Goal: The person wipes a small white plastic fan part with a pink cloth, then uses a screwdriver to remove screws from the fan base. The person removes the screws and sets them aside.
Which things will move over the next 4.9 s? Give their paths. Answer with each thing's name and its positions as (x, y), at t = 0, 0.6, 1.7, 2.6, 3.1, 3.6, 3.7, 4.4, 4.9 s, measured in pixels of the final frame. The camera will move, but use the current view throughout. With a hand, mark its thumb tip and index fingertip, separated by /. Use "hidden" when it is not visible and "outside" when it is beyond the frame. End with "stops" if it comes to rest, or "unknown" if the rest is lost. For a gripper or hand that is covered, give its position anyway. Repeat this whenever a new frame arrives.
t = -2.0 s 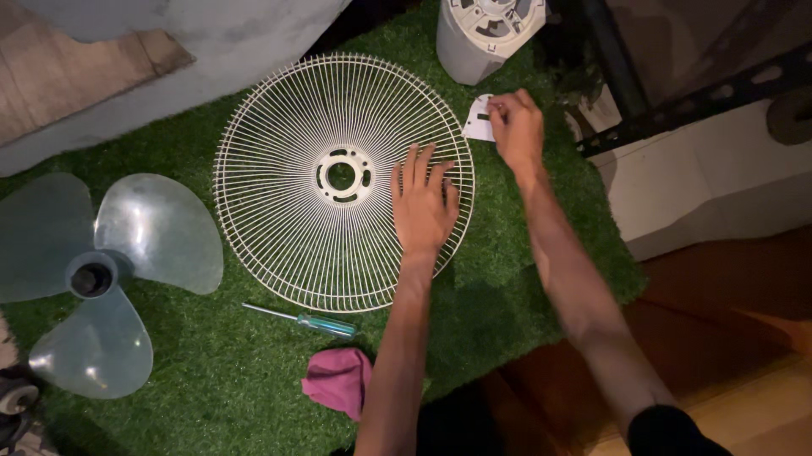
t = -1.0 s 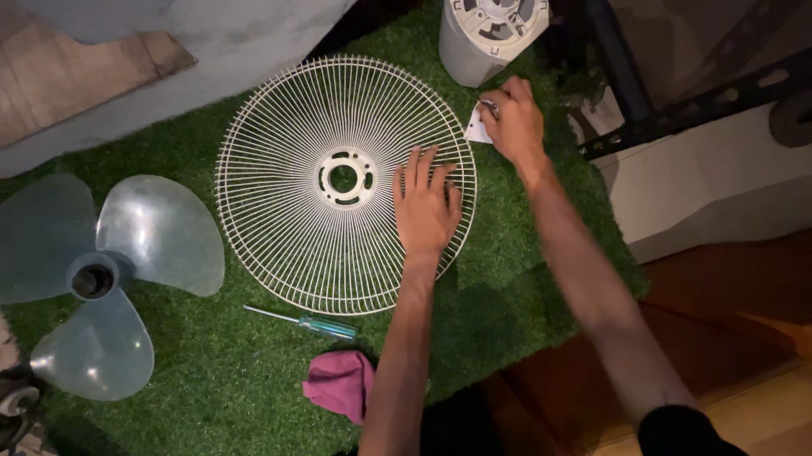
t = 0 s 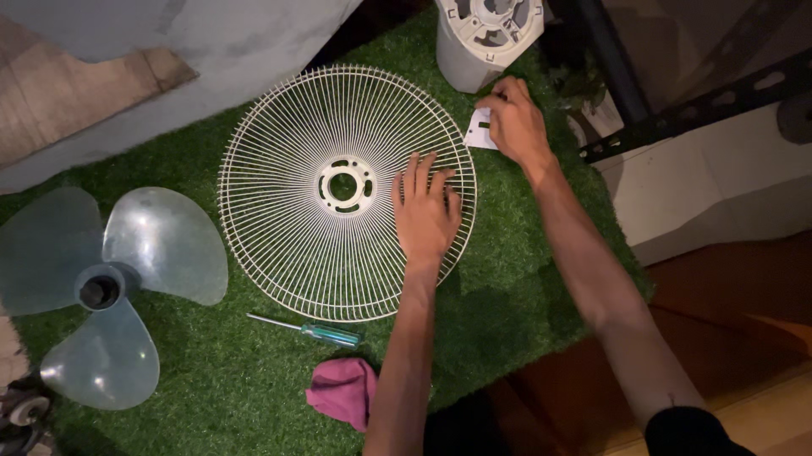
green-handled screwdriver: (304, 329) (304, 329) (304, 329) (304, 329) (304, 329) (314, 301) (312, 308) outside outside
white fan base with black bottom plate: (22, 418) (22, 418) (22, 418) (22, 418) (22, 418) (22, 418) outside (153, 406) (128, 452)
left hand: (449, 191)/(447, 172) (448, 189)/(447, 171) (451, 190)/(450, 168) (372, 268)/(375, 248) (198, 428)/(188, 419) outside outside (183, 434)/(140, 434) outside
right hand: (496, 115)/(479, 107) (505, 114)/(482, 101) (537, 130)/(523, 118) (386, 275)/(370, 268) (359, 262)/(345, 243) (364, 237)/(349, 219) (363, 238)/(347, 221) (259, 343)/(252, 325) (259, 335)/(260, 313)

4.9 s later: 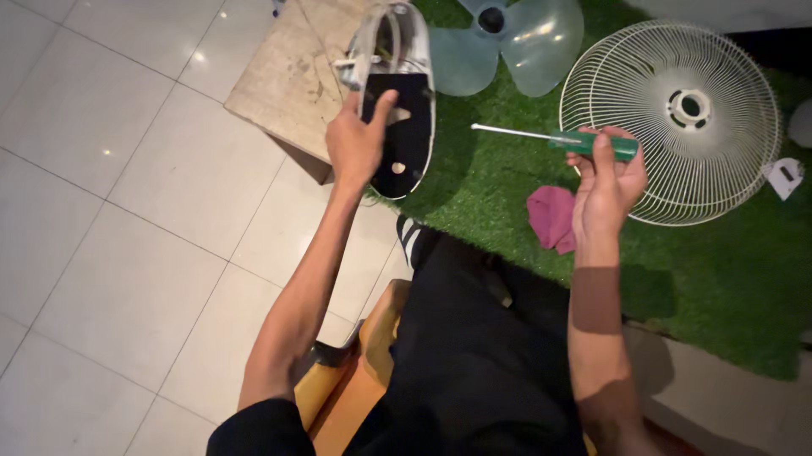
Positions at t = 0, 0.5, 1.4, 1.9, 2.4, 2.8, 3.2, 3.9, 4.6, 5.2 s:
green-handled screwdriver: (558, 138) (525, 105) (388, 22) outside outside outside outside outside outside outside
white fan base with black bottom plate: (396, 108) (381, 103) (392, 91) (400, 77) (407, 75) (405, 73) (404, 75) (406, 74) stops
left hand: (392, 93)/(375, 99) (367, 92)/(303, 69) (417, 84)/(413, 55) (420, 68)/(417, 48) (427, 66)/(422, 46) (423, 60)/(420, 40) (424, 62)/(419, 43) (424, 60)/(418, 42) (428, 58)/(422, 41) (431, 61)/(424, 42)
right hand: (603, 136)/(607, 129) (549, 105)/(570, 93) (465, 59)/(482, 40) (485, 30)/(506, 25) (511, 5)/(497, 63) outside/(521, 31) (502, 21)/outside (522, 44)/outside (479, 60)/(499, 30) (492, 45)/(489, 25)

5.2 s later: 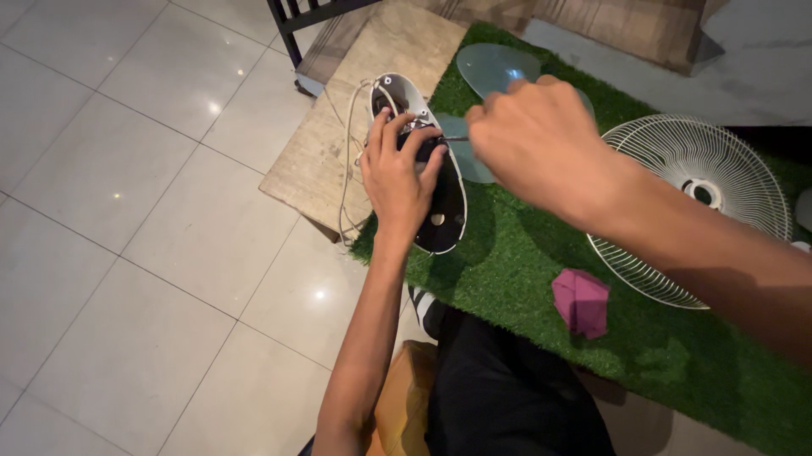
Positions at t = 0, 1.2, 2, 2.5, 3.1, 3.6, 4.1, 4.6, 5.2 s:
right hand: (500, 144)/(497, 128) (479, 144)/(506, 125) (488, 155)/(510, 128) (478, 150)/(496, 128) (461, 158)/(489, 117) (468, 151)/(499, 121) (472, 152)/(482, 125) (486, 155)/(478, 120) (483, 152)/(498, 123)

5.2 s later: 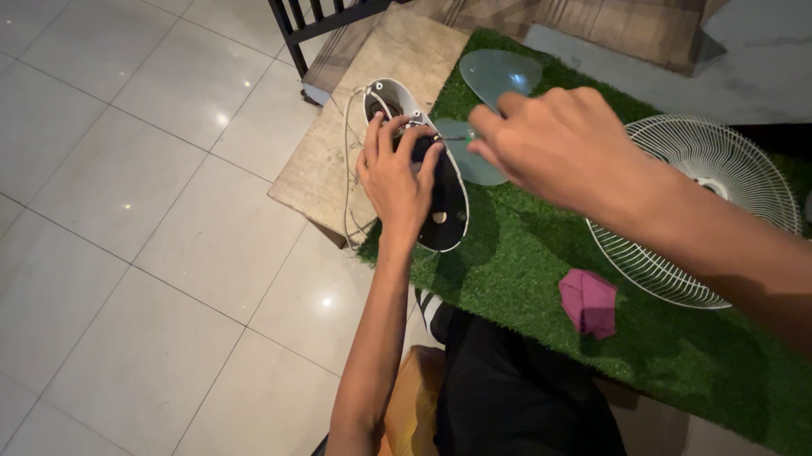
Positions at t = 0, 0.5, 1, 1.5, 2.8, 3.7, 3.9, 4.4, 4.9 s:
green-handled screwdriver: (472, 138) (471, 139) (477, 131) (475, 132) (529, 213) (496, 241) stops
right hand: (484, 152)/(497, 123) (479, 157)/(487, 125) (487, 153)/(503, 119) (490, 149)/(501, 121) (532, 233)/(538, 212) (512, 204)/(514, 197) (487, 162)/(481, 157) (435, 151)/(434, 140) (439, 150)/(437, 142)

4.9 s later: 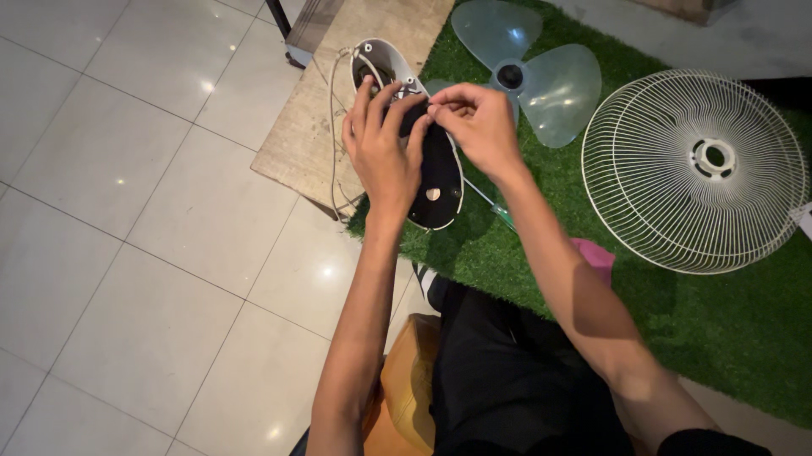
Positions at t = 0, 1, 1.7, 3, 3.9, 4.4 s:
green-handled screwdriver: (496, 208) (496, 208) (496, 208) (488, 213) (524, 173) (528, 179)
white fan base with black bottom plate: (412, 134) (410, 136) (412, 136) (417, 136) (393, 124) (388, 111)
small screw: (429, 104) (428, 111) (491, 137) hidden hidden hidden
left hand: (426, 117)/(417, 100) (422, 117)/(422, 117) (420, 120)/(420, 114) (411, 143)/(428, 111) (437, 186)/(412, 122) (436, 174)/(425, 132)
right hand: (434, 111)/(432, 102) (435, 114)/(433, 104) (497, 140)/(493, 132) (505, 235)/(509, 222) (593, 171)/(580, 164) (567, 184)/(569, 160)

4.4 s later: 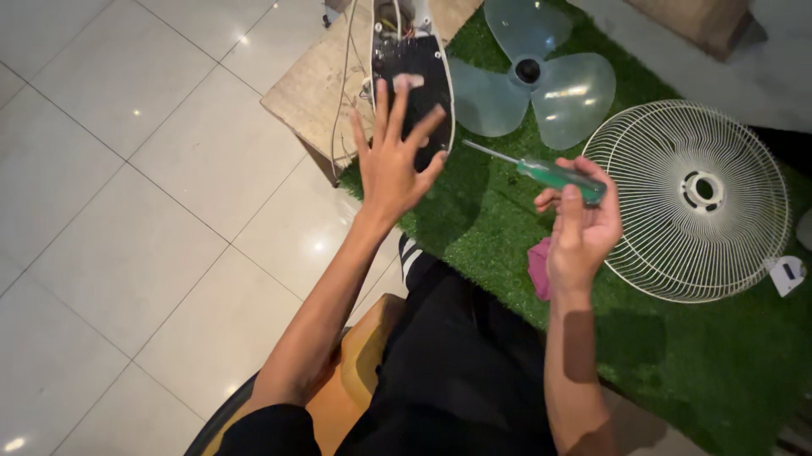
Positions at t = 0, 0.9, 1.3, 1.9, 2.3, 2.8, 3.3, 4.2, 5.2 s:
green-handled screwdriver: (533, 168) (501, 174) (494, 166) (477, 155) (471, 155) (483, 160) (466, 154) (469, 147) (476, 148)
left hand: (445, 155)/(442, 110) (434, 156)/(435, 142) (437, 158)/(437, 146) (438, 154)/(438, 141) (436, 152)/(437, 139) (438, 150)/(436, 137) (439, 151)/(437, 139) (441, 151)/(442, 137) (443, 149)/(442, 135)
right hand: (568, 185)/(575, 163) (530, 188)/(537, 170) (507, 168)/(520, 154) (483, 168)/(502, 150) (477, 183)/(488, 141) (510, 184)/(492, 145) (486, 166)/(493, 144) (501, 154)/(498, 127) (497, 155)/(512, 137)

